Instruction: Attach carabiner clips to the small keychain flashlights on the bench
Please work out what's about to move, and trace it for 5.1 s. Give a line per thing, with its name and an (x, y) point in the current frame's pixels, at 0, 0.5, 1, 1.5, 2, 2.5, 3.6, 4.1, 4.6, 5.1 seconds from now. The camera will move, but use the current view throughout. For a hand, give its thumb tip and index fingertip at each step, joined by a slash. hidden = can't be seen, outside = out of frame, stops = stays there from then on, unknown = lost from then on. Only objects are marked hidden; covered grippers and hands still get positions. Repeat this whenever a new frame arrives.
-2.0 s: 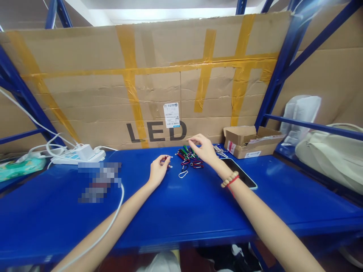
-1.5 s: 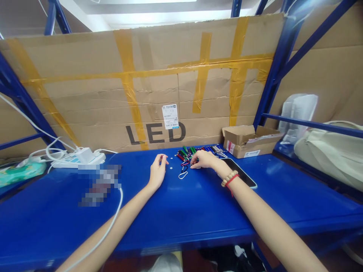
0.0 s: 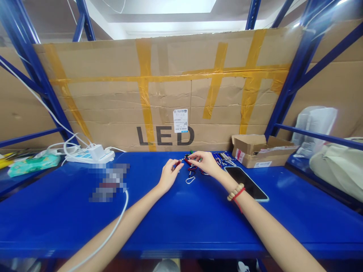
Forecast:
right hand: (189, 161)/(188, 159) (188, 158)/(188, 157) (186, 162)/(187, 161) (185, 162)/(187, 162) (185, 160)/(185, 160) (186, 159)/(184, 160) (187, 159)/(184, 162) (184, 161)/(183, 164) (181, 163)/(185, 168) (191, 151)/(185, 158)

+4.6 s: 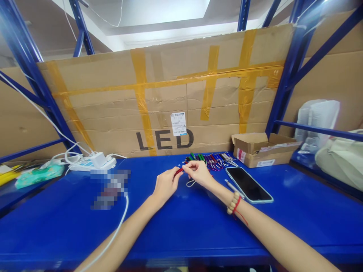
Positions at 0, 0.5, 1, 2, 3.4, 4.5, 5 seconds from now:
red keychain flashlight: (179, 172) (179, 170) (180, 171) (177, 170) (175, 178) (169, 169) (175, 171)
red carabiner clip: (188, 166) (189, 163) (196, 168) hidden hidden hidden hidden
dark carabiner clip: hidden (192, 175) (192, 175) (193, 175) (186, 163) (183, 168) (184, 173)
left hand: (180, 172)/(181, 172) (181, 169)/(182, 169) (182, 172)/(184, 167) (180, 170)/(180, 167) (177, 161)/(174, 168) (178, 164)/(172, 168) (180, 169)/(178, 172)
right hand: (180, 166)/(184, 171) (190, 154)/(185, 161) (196, 169)/(192, 169) (195, 179)/(193, 179) (186, 161)/(185, 161) (182, 172)/(178, 167) (182, 176)/(184, 178)

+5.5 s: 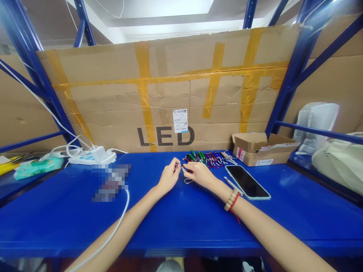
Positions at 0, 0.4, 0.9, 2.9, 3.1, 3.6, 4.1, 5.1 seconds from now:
red carabiner clip: hidden hidden hidden (193, 165) (188, 165) (185, 166) (187, 170) (185, 167)
left hand: (181, 165)/(180, 168) (182, 164)/(179, 168) (182, 169)/(176, 175) (182, 163)/(179, 168) (185, 162)/(181, 168) (183, 161)/(176, 166) stops
right hand: (183, 170)/(187, 175) (185, 167)/(188, 174) (183, 166)/(181, 166) (190, 162)/(189, 163) (186, 164)/(186, 165) (183, 169)/(180, 165) (183, 176)/(182, 174) (184, 171)/(180, 168)

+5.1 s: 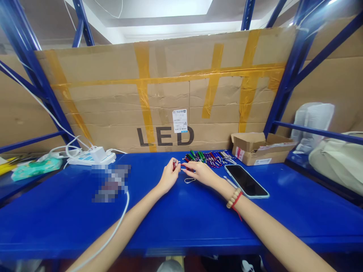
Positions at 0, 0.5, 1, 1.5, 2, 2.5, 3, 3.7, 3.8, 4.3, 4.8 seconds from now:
red keychain flashlight: (174, 166) (177, 166) (179, 167) (179, 166) (179, 167) (179, 168) (176, 167) (197, 149) (208, 144) (224, 151) (216, 158)
red carabiner clip: (185, 167) (186, 168) (185, 162) (185, 161) (185, 164) (186, 165) (187, 167) (207, 148) (218, 143) (229, 143) (221, 154)
left hand: (181, 163)/(177, 167) (183, 165)/(179, 168) (186, 168)/(178, 172) (181, 166)/(181, 169) (180, 168)/(180, 171) (181, 169)/(180, 172) (178, 169)/(177, 169) (178, 169)/(177, 166) (178, 170)/(177, 167) (178, 171)/(179, 169) (190, 176)/(186, 175)
right hand: (184, 171)/(180, 168) (185, 169)/(185, 173) (187, 162)/(183, 160) (186, 162)/(183, 159) (184, 164)/(182, 165) (184, 166)/(182, 167) (184, 168)/(182, 168) (204, 145)/(202, 147) (214, 141)/(212, 143) (228, 138)/(222, 142) (219, 153)/(215, 152)

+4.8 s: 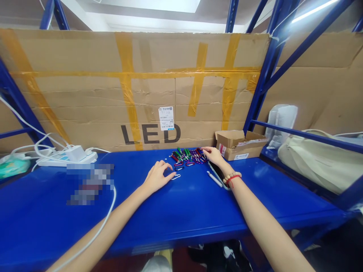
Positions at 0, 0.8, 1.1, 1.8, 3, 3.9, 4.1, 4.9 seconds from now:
silver carabiner clip: (176, 177) (172, 173) (171, 171) (173, 174) hidden (173, 177) stops
left hand: (174, 172)/(172, 172) (173, 171)/(171, 173) (171, 168)/(171, 171) (174, 172)/(174, 175) (177, 173)/(175, 167) (161, 159)/(161, 167) (162, 159)/(163, 167) (159, 159)/(161, 162)
right hand: (204, 150)/(200, 149) (202, 169)/(205, 164) (201, 173)/(203, 170) (194, 149)/(194, 145) (172, 160)/(171, 158) (175, 158)/(174, 157) (169, 159)/(168, 155) (198, 142)/(194, 141)

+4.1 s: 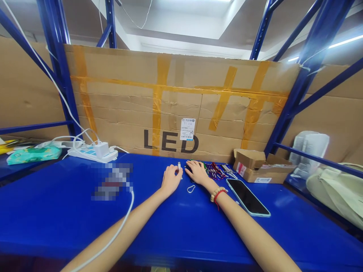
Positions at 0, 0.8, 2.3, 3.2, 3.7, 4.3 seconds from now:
left hand: (181, 168)/(181, 176) (178, 167)/(180, 171) (183, 170)/(183, 173) (182, 164)/(180, 168) (181, 165)/(177, 163) (183, 166)/(180, 164)
right hand: (186, 168)/(184, 164) (218, 157)/(214, 154) (183, 175)/(183, 174) (185, 176)/(184, 176) (186, 177)/(185, 178) (190, 177)/(187, 177)

